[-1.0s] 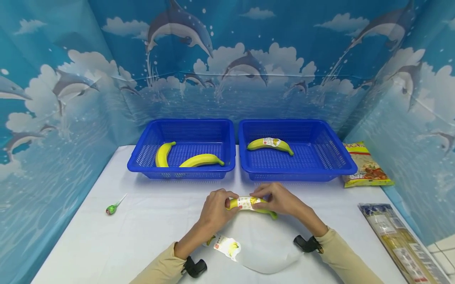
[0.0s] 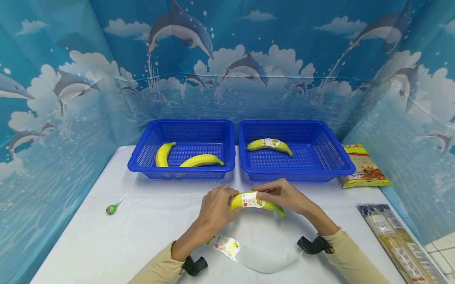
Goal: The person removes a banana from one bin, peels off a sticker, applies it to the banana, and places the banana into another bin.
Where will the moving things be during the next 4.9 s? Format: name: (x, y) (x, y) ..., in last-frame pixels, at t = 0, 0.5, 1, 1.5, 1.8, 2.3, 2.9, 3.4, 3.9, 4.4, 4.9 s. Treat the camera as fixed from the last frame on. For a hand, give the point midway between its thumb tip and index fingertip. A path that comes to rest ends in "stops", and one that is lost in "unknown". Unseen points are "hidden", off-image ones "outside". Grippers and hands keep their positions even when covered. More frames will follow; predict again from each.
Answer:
yellow banana with sticker: (254, 200) (273, 194) (288, 182) (291, 160) (288, 151) (280, 140) (272, 142) (272, 150) (270, 151) (263, 153) (263, 153)
left hand: (247, 202) (253, 183) (254, 173) (254, 173) (254, 171) (253, 170) (253, 171) (253, 170) (253, 171) (246, 173) (195, 174)
right hand: (263, 194) (283, 186) (298, 175) (301, 153) (298, 144) (291, 134) (283, 139) (284, 146) (285, 147) (287, 143) (281, 130)

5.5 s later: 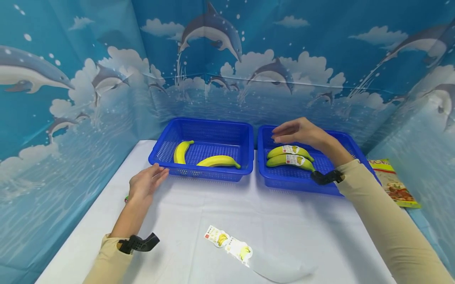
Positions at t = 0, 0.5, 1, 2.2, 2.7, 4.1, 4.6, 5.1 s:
yellow banana: (219, 160) (219, 160) (219, 160) (219, 160) (219, 160) (224, 142) (243, 150) (254, 171)
left hand: (165, 165) (152, 160) (157, 158) stops
right hand: (281, 136) (258, 139) (238, 139) (223, 148) (222, 152) (230, 137) (250, 145) (261, 167)

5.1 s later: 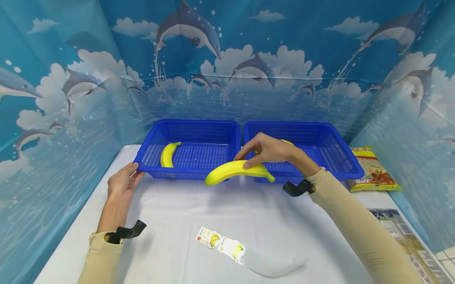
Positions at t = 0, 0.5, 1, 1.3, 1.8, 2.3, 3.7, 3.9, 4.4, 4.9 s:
yellow banana: (240, 168) (253, 192) (255, 209) (254, 212) stops
white sticker backing strip: (253, 261) (253, 261) (253, 261) (253, 261) (253, 261) (253, 261) (255, 250) (256, 254) (257, 245) (263, 237)
white banana-print sticker: (232, 248) (232, 248) (232, 248) (232, 248) (232, 248) (232, 248) (230, 247) (232, 249) (244, 242) (251, 235)
left hand: (142, 164) (142, 164) (143, 165) (143, 165) (143, 167) (189, 188) (221, 244) (223, 245) (235, 240) (245, 233)
right hand: (246, 164) (261, 189) (262, 205) (261, 208) (260, 210) (259, 210) (261, 209) (262, 208) (281, 207) (263, 229)

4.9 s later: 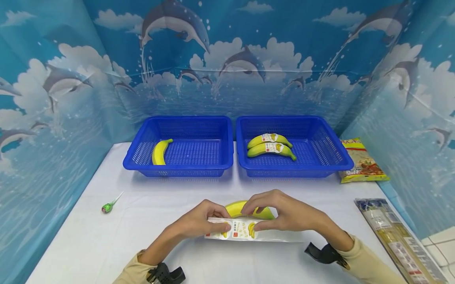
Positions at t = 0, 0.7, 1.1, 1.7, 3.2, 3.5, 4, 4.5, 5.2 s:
white sticker backing strip: (256, 231) (255, 234) (256, 235) (255, 237) (257, 245) stops
white banana-print sticker: (245, 230) (246, 231) (245, 231) (248, 237) (253, 224) (249, 217) (247, 209) stops
left hand: (238, 227) (241, 227) (242, 231) (238, 230) (244, 242) (246, 237) (241, 214) (240, 208) (241, 209)
right hand: (255, 223) (243, 227) (246, 231) (253, 236) (251, 215) (246, 209) (245, 202) (243, 202) (252, 203)

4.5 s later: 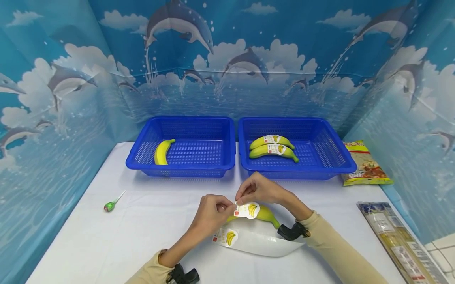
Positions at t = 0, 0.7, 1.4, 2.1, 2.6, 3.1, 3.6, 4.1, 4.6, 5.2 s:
yellow banana: (247, 210) (247, 210) (247, 210) (248, 208) (247, 208) (247, 210) (248, 212) (249, 209) (259, 198) (277, 189)
white banana-print sticker: (247, 211) (247, 209) (245, 208) (245, 209) (246, 208) (245, 209) (246, 212) (247, 209) (255, 197) (276, 187)
left hand: (242, 209) (242, 210) (240, 207) (246, 207) (245, 208) (245, 208) (245, 210) (245, 208) (248, 197) (248, 178)
right hand: (244, 203) (254, 204) (253, 203) (255, 206) (256, 206) (255, 206) (255, 207) (256, 204) (263, 189) (284, 178)

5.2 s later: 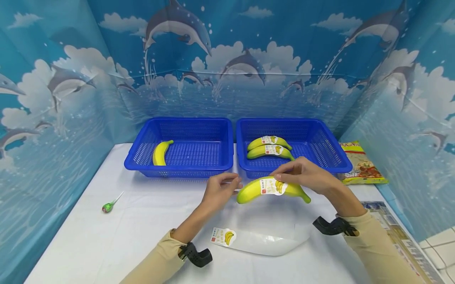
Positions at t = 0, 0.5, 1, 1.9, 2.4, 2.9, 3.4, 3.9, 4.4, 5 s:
yellow banana: (274, 187) (281, 168) (281, 151) (274, 151) (272, 155) (273, 159) stops
white banana-print sticker: (273, 186) (281, 168) (280, 151) (274, 150) (271, 155) (273, 158) stops
left hand: (246, 178) (251, 174) (252, 171) (250, 169) (250, 168) (251, 168) (251, 168) (250, 168) (243, 173) (188, 173)
right hand: (281, 177) (289, 159) (287, 143) (280, 143) (278, 149) (280, 152) (280, 152) (283, 150) (284, 147) (276, 146)

